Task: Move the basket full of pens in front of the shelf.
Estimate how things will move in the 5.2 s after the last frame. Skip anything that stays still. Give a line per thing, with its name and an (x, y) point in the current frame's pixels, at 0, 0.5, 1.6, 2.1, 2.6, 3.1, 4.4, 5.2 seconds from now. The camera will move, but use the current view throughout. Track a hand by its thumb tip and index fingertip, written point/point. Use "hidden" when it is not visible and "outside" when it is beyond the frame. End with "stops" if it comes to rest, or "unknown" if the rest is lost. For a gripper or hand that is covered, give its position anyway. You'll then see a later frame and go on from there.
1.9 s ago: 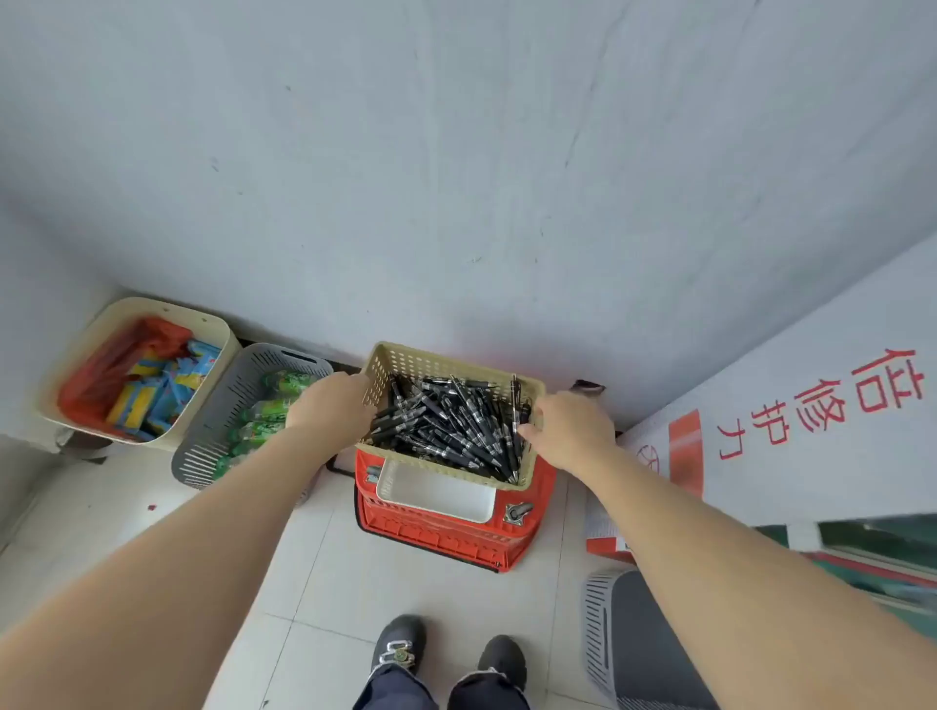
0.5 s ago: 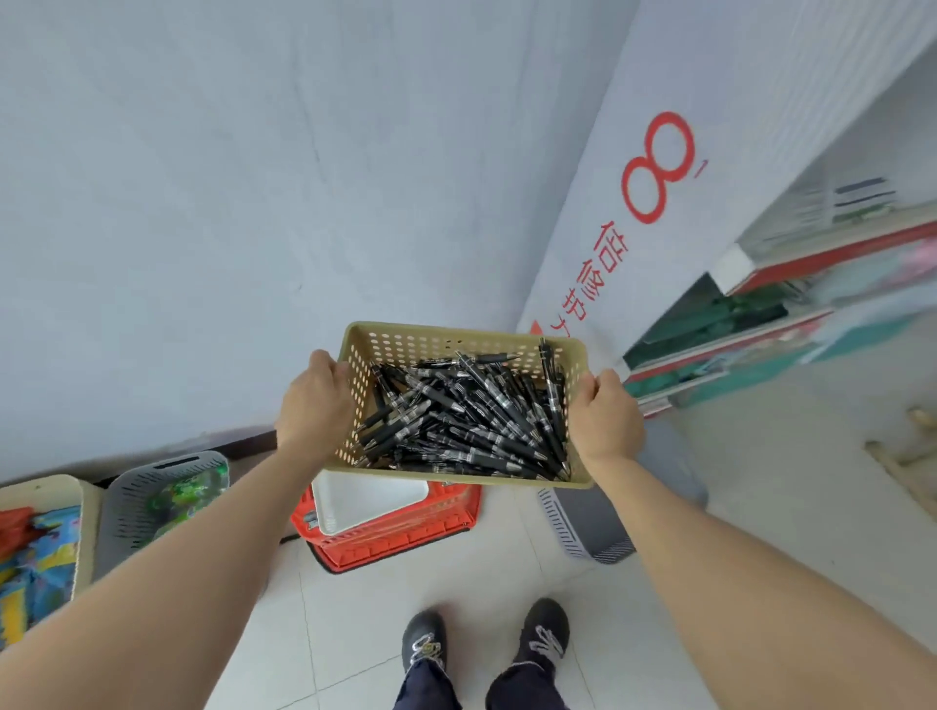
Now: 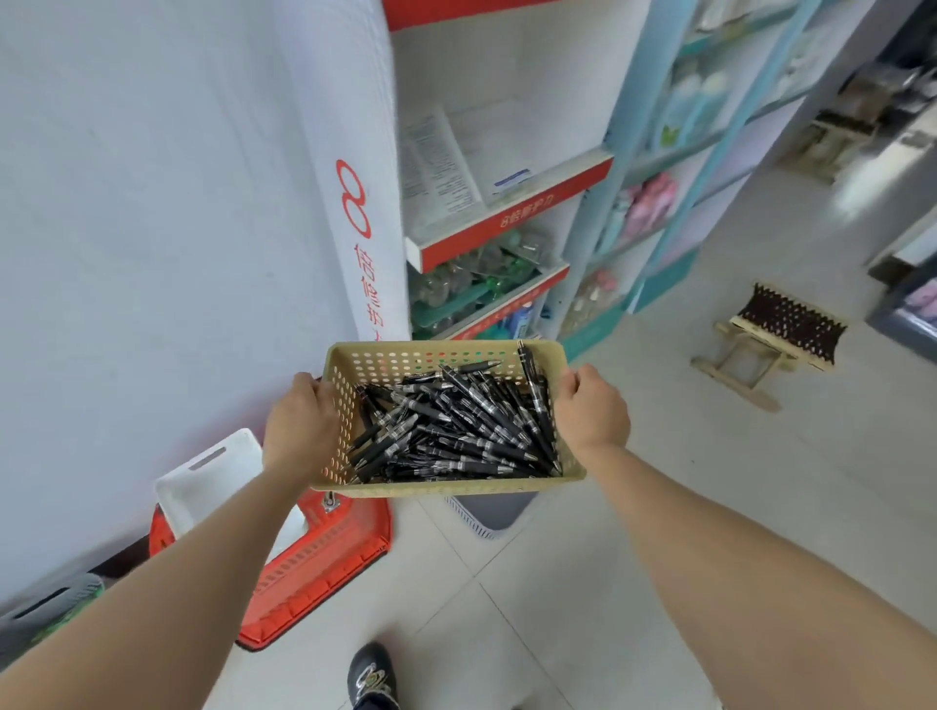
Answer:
beige perforated basket of pens: (445, 419) (688, 390) outside outside outside outside outside outside
left hand: (323, 381)/(319, 399) (578, 312)/(564, 326) outside outside outside outside outside outside
right hand: (574, 369)/(575, 391) (848, 375)/(832, 397) outside outside outside outside unknown

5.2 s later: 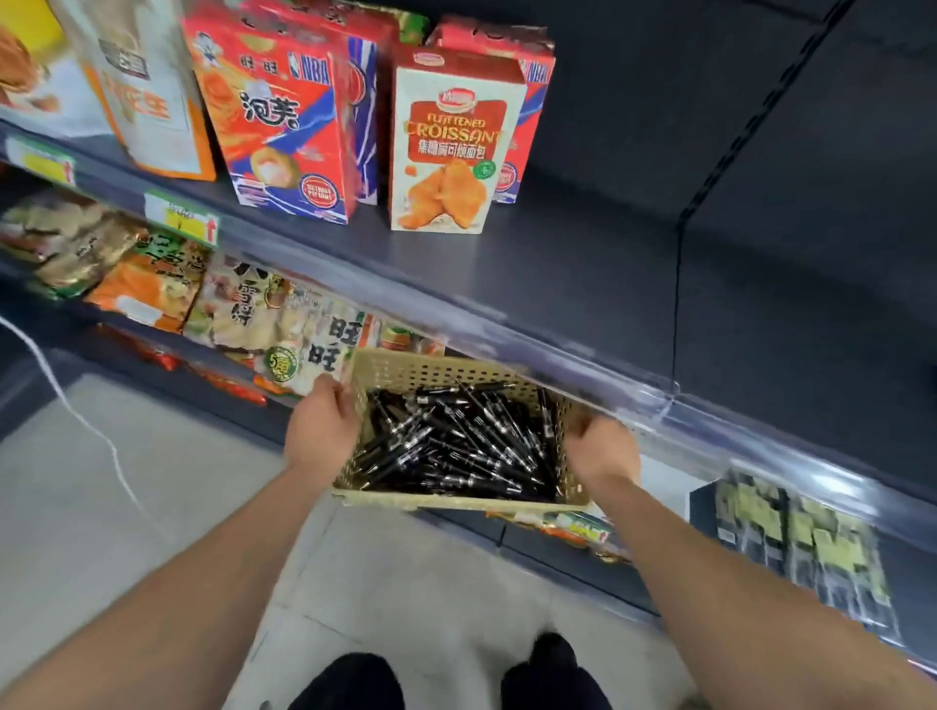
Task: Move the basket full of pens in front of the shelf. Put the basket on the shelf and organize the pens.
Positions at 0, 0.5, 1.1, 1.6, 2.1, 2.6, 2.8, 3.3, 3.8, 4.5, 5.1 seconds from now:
beige perforated basket of pens: (461, 433) (478, 413) (487, 413) (487, 407) (492, 388) (502, 394) (504, 397) (503, 389) (510, 399) stops
left hand: (341, 387)/(338, 399) (384, 401)/(380, 405) (402, 417)/(395, 413) (409, 397)/(402, 388) (419, 375)/(410, 369) (435, 397)/(426, 387) (450, 406)/(436, 392) (457, 395)/(444, 367) (465, 407)/(458, 383) (517, 380)/(519, 350) (520, 377)/(508, 375)
right hand: (577, 419)/(577, 444) (567, 394)/(573, 391) (570, 394)/(569, 388) (567, 387)/(570, 379) (558, 372)/(566, 352) (527, 387)/(537, 379) (515, 408)/(545, 380) (531, 402)/(540, 361) (549, 415)/(546, 382) (552, 407)/(548, 376) (553, 398)/(552, 367)

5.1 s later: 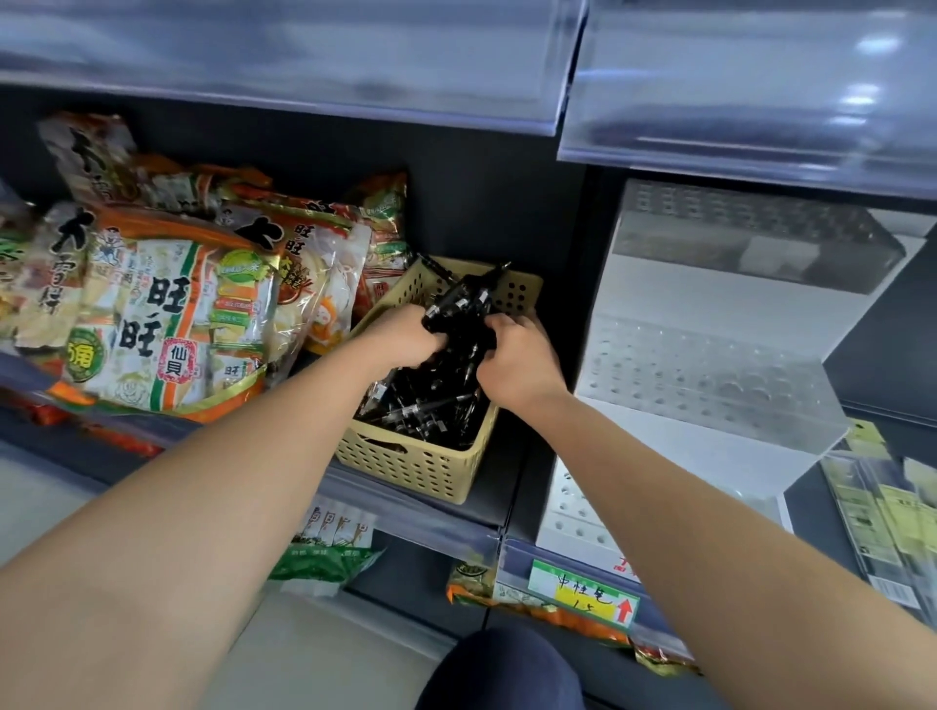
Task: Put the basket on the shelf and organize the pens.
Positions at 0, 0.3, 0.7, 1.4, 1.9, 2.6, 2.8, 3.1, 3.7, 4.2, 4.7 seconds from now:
bunch of black pens: (460, 300) (436, 269) (457, 277) (442, 278) (425, 284) (454, 319) (434, 292) (432, 294) (425, 356) (461, 386) (464, 376)
left hand: (444, 340)/(431, 343) (424, 306)/(399, 276) (440, 312)/(439, 281) (434, 310)/(437, 319) (423, 304)/(391, 311) (444, 355)/(429, 346) (444, 316)/(439, 312) (462, 289)/(468, 300) (467, 362)/(458, 358) (500, 379)/(522, 371) (486, 335)/(514, 342)
right hand: (492, 356)/(489, 312) (480, 328)/(481, 295) (447, 292)/(448, 274) (448, 289)/(444, 297) (499, 324)/(479, 298) (501, 330)/(480, 307) (501, 328)/(480, 306) (508, 313)/(487, 298) (471, 307)/(484, 319) (538, 309)/(548, 317) (483, 320)/(494, 308)

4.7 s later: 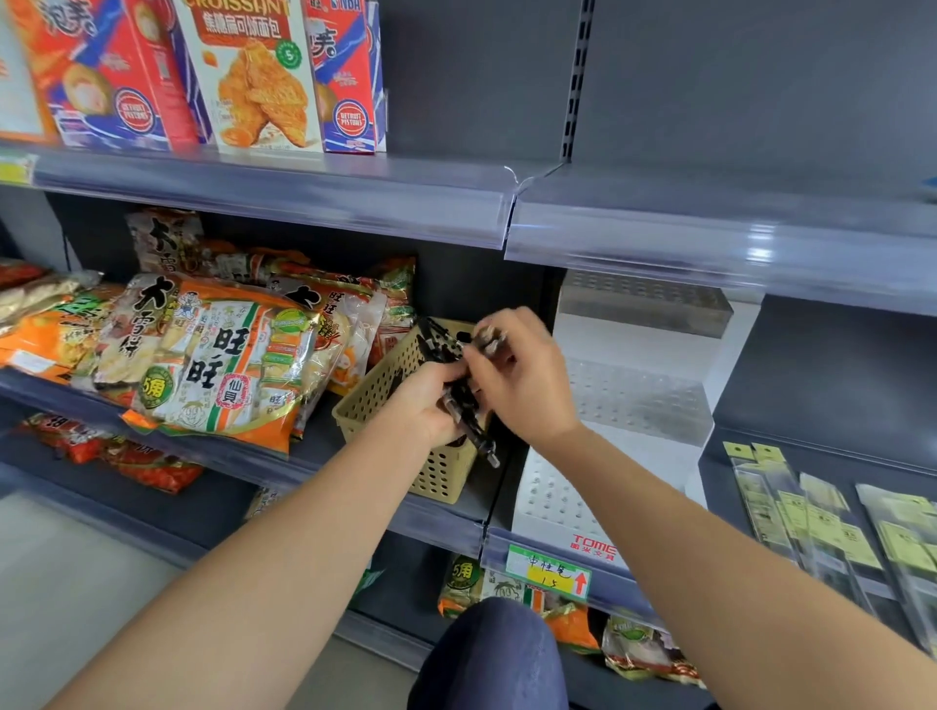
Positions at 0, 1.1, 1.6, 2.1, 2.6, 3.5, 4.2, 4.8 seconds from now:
bunch of black pens: (458, 388) (469, 423) (449, 427) (437, 413) (433, 382) (420, 376) (369, 357) (425, 380)
left hand: (473, 363)/(493, 370) (503, 416)/(507, 415) (492, 425)/(499, 411) (468, 410)/(470, 414) (420, 353)/(445, 356) (417, 327)/(416, 324) (361, 340)/(364, 346) (453, 354)/(455, 364)
right hand: (471, 347)/(478, 340) (473, 335)/(489, 355) (467, 357)/(475, 362) (500, 320)/(509, 327) (456, 337)/(454, 329) (440, 386)/(434, 412) (460, 371)/(467, 377) (448, 321)/(448, 342)

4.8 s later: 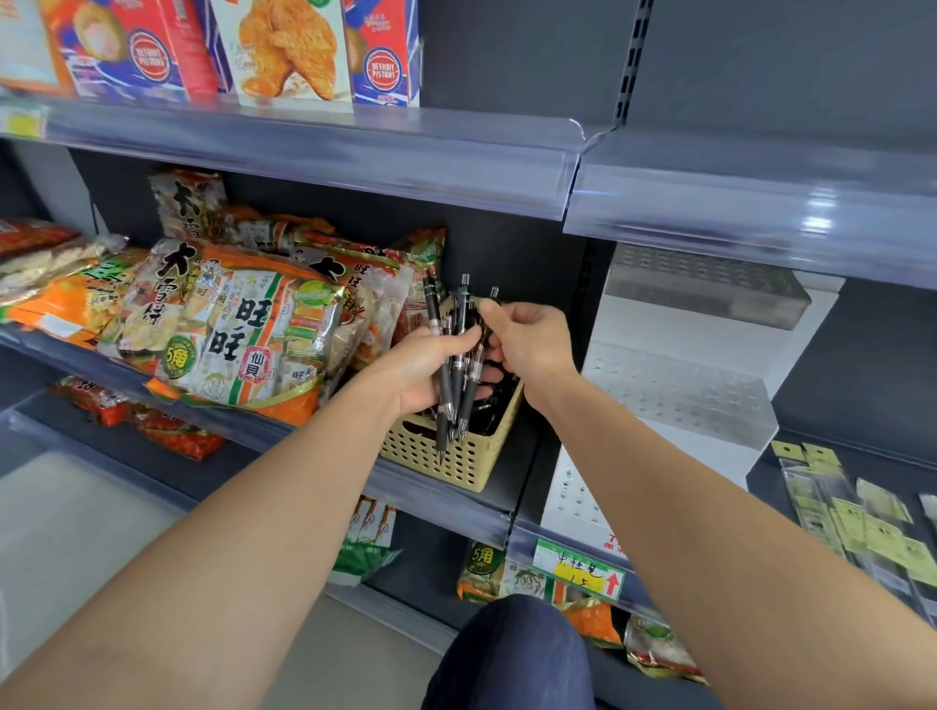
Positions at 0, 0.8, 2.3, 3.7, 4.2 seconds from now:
bunch of black pens: (457, 363) (387, 400) outside (280, 591) (392, 428)
black click pen: (431, 678) (431, 678) outside hidden hidden
left hand: (488, 336)/(489, 346) (414, 373)/(424, 375) outside (307, 551)/(315, 544) (425, 397)/(413, 393)
right hand: (484, 300)/(482, 323) (415, 371)/(407, 374) (325, 680)/(320, 685) (297, 536)/(312, 532) (409, 364)/(421, 392)

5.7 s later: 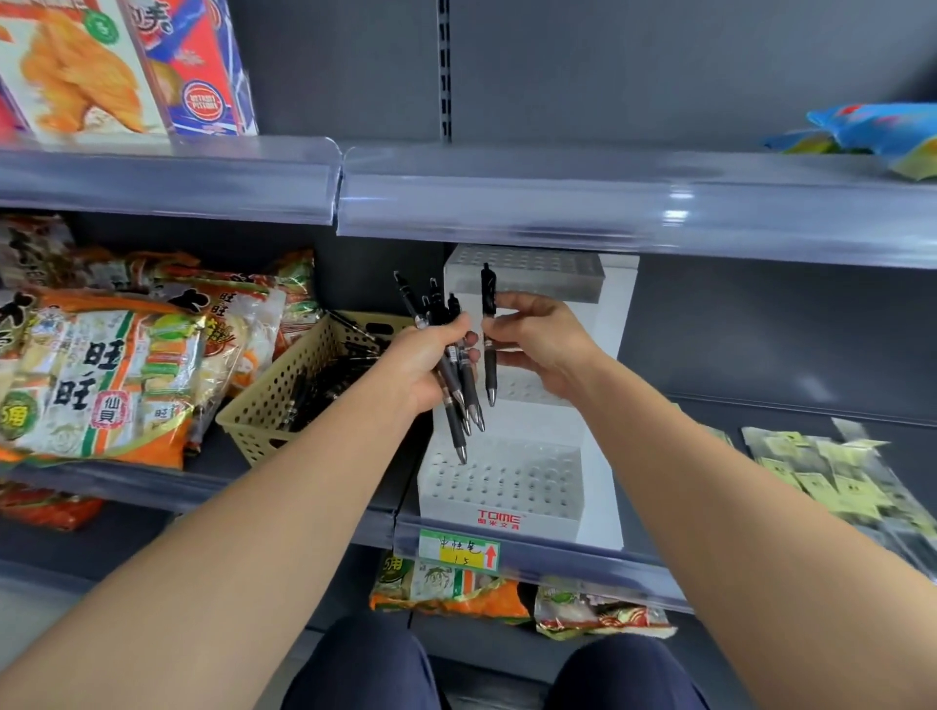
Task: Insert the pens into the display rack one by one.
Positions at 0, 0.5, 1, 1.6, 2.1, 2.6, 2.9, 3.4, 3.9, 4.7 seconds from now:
bunch of black pens: (447, 363) (493, 375) (496, 382) (496, 382) (499, 379) (502, 379) (502, 378) (505, 371) (507, 366) (520, 366)
black click pen: (489, 334) (570, 321) (597, 308) (601, 307) (599, 303) (583, 324) stops
left hand: (477, 321)/(477, 330) (522, 335)/(521, 345) (526, 343)/(526, 351) (530, 343)/(527, 351) (531, 342)/(528, 350) (533, 342)/(531, 348) (536, 341)/(533, 348) (539, 335)/(536, 343) (541, 331)/(538, 339) (560, 334)/(546, 338)
right hand: (479, 326)/(484, 303) (564, 315)/(575, 298) (600, 299)/(604, 291) (599, 297)/(604, 287) (605, 291)/(605, 279) (585, 321)/(587, 319) (586, 320)/(582, 323) (588, 326)/(588, 336) (580, 323)/(577, 325) (560, 306)/(552, 332)

